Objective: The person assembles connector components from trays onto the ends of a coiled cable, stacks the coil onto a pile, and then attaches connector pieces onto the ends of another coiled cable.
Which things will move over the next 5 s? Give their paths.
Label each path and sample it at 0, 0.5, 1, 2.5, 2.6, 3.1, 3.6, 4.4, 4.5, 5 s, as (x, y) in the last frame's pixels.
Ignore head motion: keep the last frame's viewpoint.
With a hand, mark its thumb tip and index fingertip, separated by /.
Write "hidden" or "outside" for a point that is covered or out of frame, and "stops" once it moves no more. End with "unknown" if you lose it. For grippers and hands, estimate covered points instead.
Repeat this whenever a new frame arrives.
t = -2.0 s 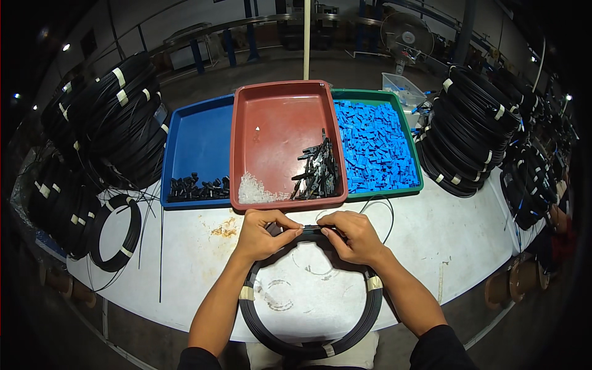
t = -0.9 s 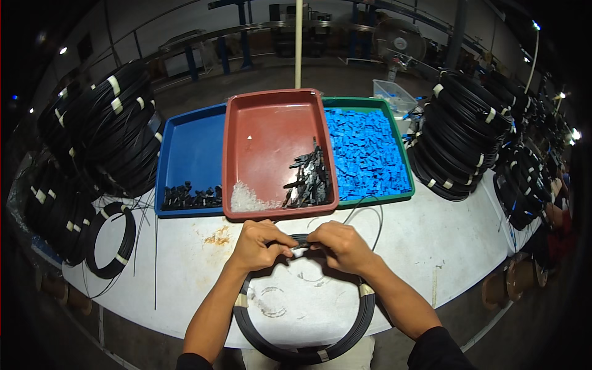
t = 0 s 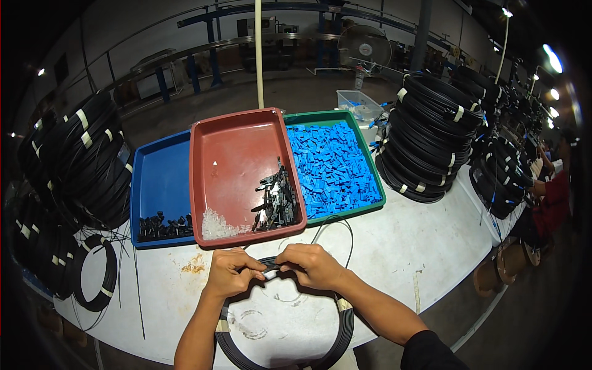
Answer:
coiled black cable with tape bands: (285, 316) (284, 316) (291, 299) (285, 314) (283, 316) (283, 318) stops
left hand: (253, 271)/(261, 269) (270, 214)/(268, 202) (322, 179)/(328, 172) (317, 190)/(318, 180) (306, 198)/(305, 190) (268, 245)/(269, 237) (271, 248)/(271, 239) (271, 252)/(271, 245) stops
right hand: (285, 268)/(281, 262) (306, 233)/(305, 224) (337, 211)/(338, 205) (329, 215)/(330, 210) (324, 216)/(325, 211) (290, 245)/(287, 236) (288, 255)/(281, 244) (283, 266)/(275, 252) stops

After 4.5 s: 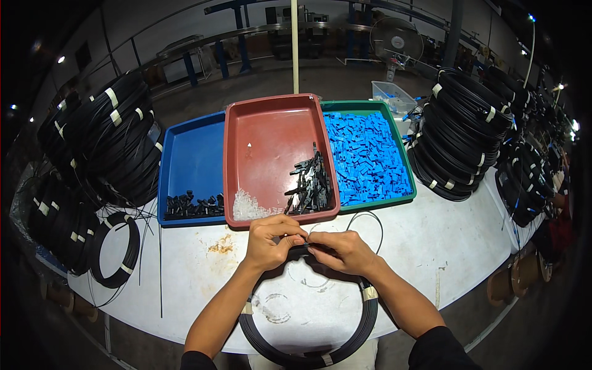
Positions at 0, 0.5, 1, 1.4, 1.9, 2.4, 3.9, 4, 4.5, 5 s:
small blue connector housing: hidden hidden hidden (293, 223) (298, 226) (302, 229) (301, 241) (302, 242) (302, 243) (304, 246)
left hand: (303, 237)/(305, 231) (302, 238)/(304, 231) (298, 230)/(297, 224) (294, 225)/(287, 206) (299, 230)/(294, 215) (304, 235)/(301, 222) (306, 245)/(304, 237) (307, 247)/(305, 238) (307, 249)/(305, 241) (310, 250)/(307, 243)
right hand: (312, 253)/(306, 239) (312, 253)/(307, 240) (315, 241)/(313, 230) (329, 232)/(328, 223) (327, 233)/(326, 225) (324, 236)/(324, 226) (324, 244)/(324, 237) (324, 243)/(323, 237) (321, 243)/(322, 241) (319, 245)/(322, 241)

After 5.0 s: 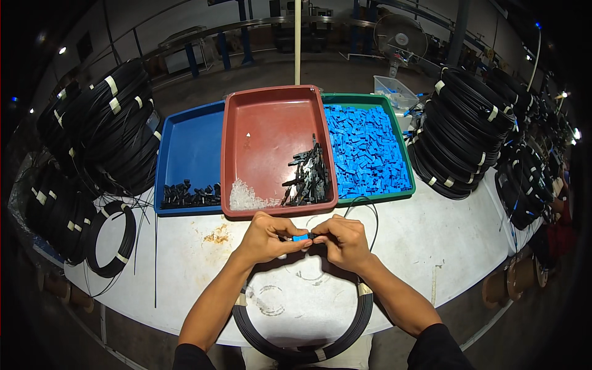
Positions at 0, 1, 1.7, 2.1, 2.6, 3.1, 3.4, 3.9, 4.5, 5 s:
right hand: (316, 237)/(319, 234) (318, 233)/(319, 226) (319, 241)/(322, 235) (318, 239)/(319, 234) (325, 239)/(319, 232) (323, 243)/(317, 233) (326, 236)/(321, 236) (327, 232)/(321, 231) (321, 236)/(318, 231) (322, 240)/(318, 235)

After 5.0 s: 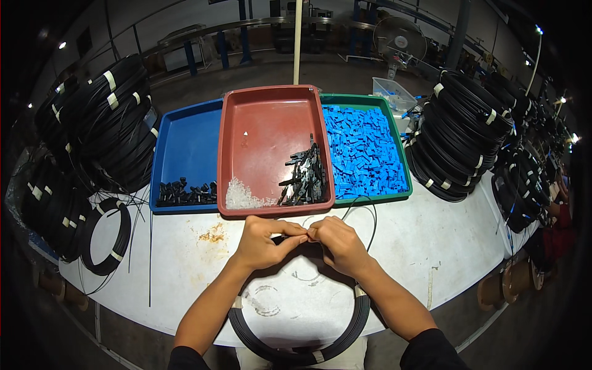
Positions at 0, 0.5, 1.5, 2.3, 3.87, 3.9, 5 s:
left hand: (302, 239)/(303, 233) (303, 241)/(304, 234) (302, 244)/(305, 240) (301, 242)/(304, 238) (303, 240)/(304, 233) (304, 240)/(304, 232) (302, 237)/(286, 185)
right hand: (318, 241)/(314, 235) (318, 238)/(314, 235) (321, 239)/(313, 233) (318, 243)/(315, 235) (317, 240)/(312, 230) (318, 238)/(313, 229) (322, 227)/(320, 224)

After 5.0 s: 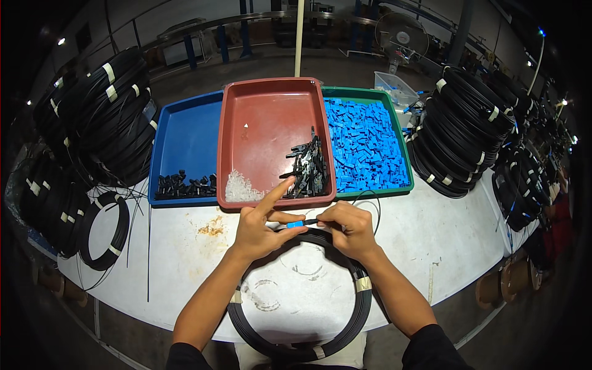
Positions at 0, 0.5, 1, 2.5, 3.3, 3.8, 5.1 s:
coiled black cable with tape bands: (300, 296) (299, 295) (295, 292) (296, 267) (282, 272) (299, 279) (298, 282)
small blue connector housing: (295, 225) (280, 219) (211, 213) (427, 190) (446, 197) hidden hidden
left hand: (304, 230)/(288, 177) (286, 222)/(278, 186) (213, 204)/(208, 187) (258, 233)/(304, 185) (229, 256)/(228, 213) (247, 260)/(236, 205) (250, 232)/(250, 224)
right hand: (324, 221)/(322, 218) (335, 213)/(330, 202) (321, 207)/(322, 204) (338, 211)/(341, 218) (362, 209)/(372, 206) (381, 188)/(388, 181) (245, 200)/(235, 195)

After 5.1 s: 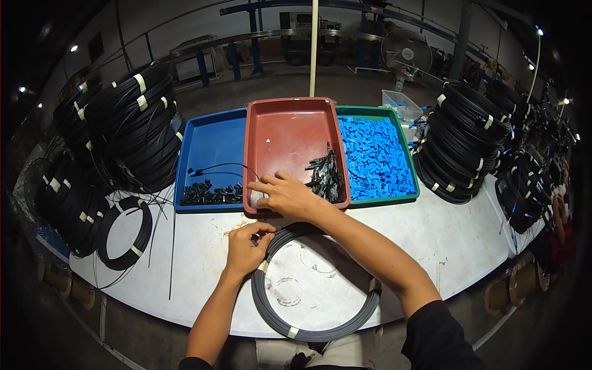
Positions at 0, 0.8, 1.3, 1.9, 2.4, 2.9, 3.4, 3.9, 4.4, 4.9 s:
coiled black cable with tape bands: (315, 282) (317, 281) (316, 281) (317, 279) (312, 279) (354, 286) (485, 126) (465, 116) stops
left hand: (271, 236)/(272, 229) (269, 236)/(270, 230) (266, 239)/(267, 233) (274, 269)/(264, 238) (256, 289)/(252, 255) (289, 291)/(275, 261) (439, 114)/(429, 88) (426, 90)/(422, 78) (433, 97)/(430, 82) (432, 96)/(429, 83)
right hand: (267, 207)/(259, 203) (333, 168)/(330, 163) (359, 231)/(351, 232) (353, 283)/(379, 252) (360, 295)/(378, 263) (393, 319)/(399, 293) (518, 149)/(517, 123) (493, 127)/(490, 114) stops

